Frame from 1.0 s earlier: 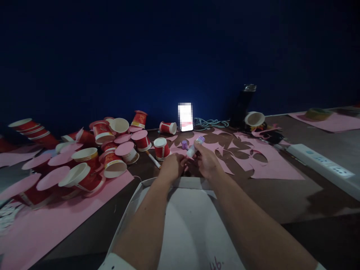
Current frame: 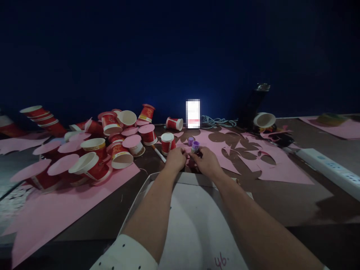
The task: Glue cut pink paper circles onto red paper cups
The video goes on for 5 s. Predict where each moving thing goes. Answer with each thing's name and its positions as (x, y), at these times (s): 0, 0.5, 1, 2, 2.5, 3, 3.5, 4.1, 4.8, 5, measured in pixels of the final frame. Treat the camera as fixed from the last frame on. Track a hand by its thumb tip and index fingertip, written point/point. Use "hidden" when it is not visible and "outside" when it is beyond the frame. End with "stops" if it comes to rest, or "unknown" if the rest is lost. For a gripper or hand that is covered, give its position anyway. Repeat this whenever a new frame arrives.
glue stick with purple base: (195, 149) (192, 150) (191, 153) (193, 152) (213, 139) (214, 139) (222, 138) (227, 135) (226, 135) (222, 136)
left hand: (187, 153)/(187, 156) (187, 154)/(188, 155) (185, 154)/(187, 157) (186, 154)/(188, 157) (187, 154)/(188, 155) (186, 149)/(189, 146) (191, 139)/(192, 136) (194, 138)/(188, 134) (193, 146)/(189, 141) (191, 148)/(188, 142)
right hand: (191, 153)/(193, 153) (193, 156)/(192, 155) (193, 159)/(192, 158) (191, 158)/(193, 157) (206, 137)/(207, 143) (210, 136)/(211, 141) (218, 134)/(218, 139) (223, 132)/(220, 137) (222, 131)/(220, 136) (219, 132)/(217, 138)

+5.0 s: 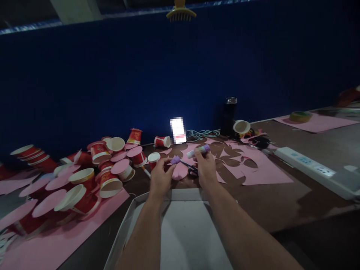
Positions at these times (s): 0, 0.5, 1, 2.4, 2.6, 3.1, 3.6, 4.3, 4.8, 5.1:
glue stick with purple base: (199, 151) (194, 153) (192, 153) hidden (209, 140) stops
purple glue stick cap: (175, 160) (179, 162) (178, 161) hidden (201, 139) stops
pink paper circle: (180, 172) (180, 172) (180, 172) (180, 172) (180, 171) (179, 170) (172, 157) stops
left hand: (175, 165)/(173, 159) (178, 166)/(175, 160) (178, 167)/(176, 160) (176, 172)/(170, 171) (177, 172)/(170, 172) (177, 170)/(172, 171) (168, 159)/(164, 156) (174, 161)/(173, 166) stops
right hand: (196, 147)/(198, 152) (190, 150)/(192, 152) (189, 151)/(191, 153) unknown

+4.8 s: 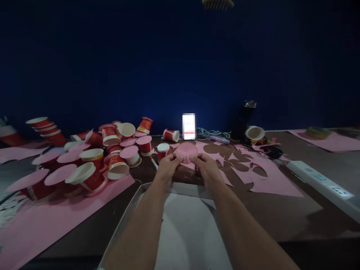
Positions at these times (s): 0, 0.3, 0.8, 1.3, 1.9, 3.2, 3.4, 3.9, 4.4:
right hand: (191, 155)/(193, 159) (190, 155)/(192, 158) (190, 156)/(192, 159) (189, 156)/(192, 160) (187, 156)/(189, 161) (182, 161)/(184, 164) (182, 162)/(183, 164) (184, 161)/(183, 162) (185, 160)/(186, 164)

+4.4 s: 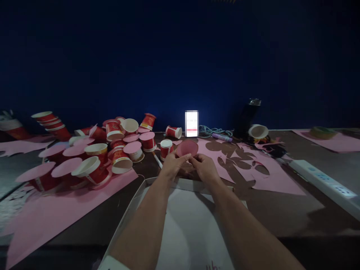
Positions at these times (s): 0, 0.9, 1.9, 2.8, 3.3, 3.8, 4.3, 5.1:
glue stick with purple base: (224, 138) (224, 138) (224, 120) (198, 146) (197, 148) (201, 148) (203, 147) (206, 145)
purple glue stick cap: (216, 136) (216, 136) (213, 115) (189, 155) (190, 156) (194, 157) (184, 151) (190, 165)
left hand: (191, 154)/(188, 153) (181, 163)/(184, 162) (182, 160)/(187, 158) (190, 159)/(187, 151) (192, 158)/(188, 160) (195, 161)/(191, 161) (183, 156)/(181, 152) (176, 148)/(154, 138)
right hand: (188, 156)/(189, 160) (205, 149)/(208, 143) (220, 122)/(222, 121) (198, 141)/(197, 147) (195, 145)/(192, 152) (204, 141)/(201, 150) unknown

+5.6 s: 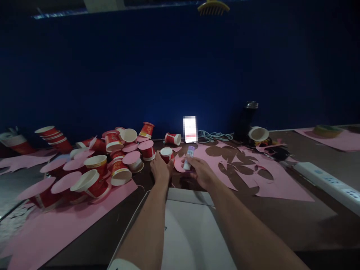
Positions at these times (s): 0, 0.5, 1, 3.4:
glue stick with purple base: (189, 157) (187, 156) (212, 142) (201, 148)
right hand: (186, 156)/(183, 161) (185, 156)/(181, 160) (206, 144)/(204, 144) (196, 150)/(196, 148)

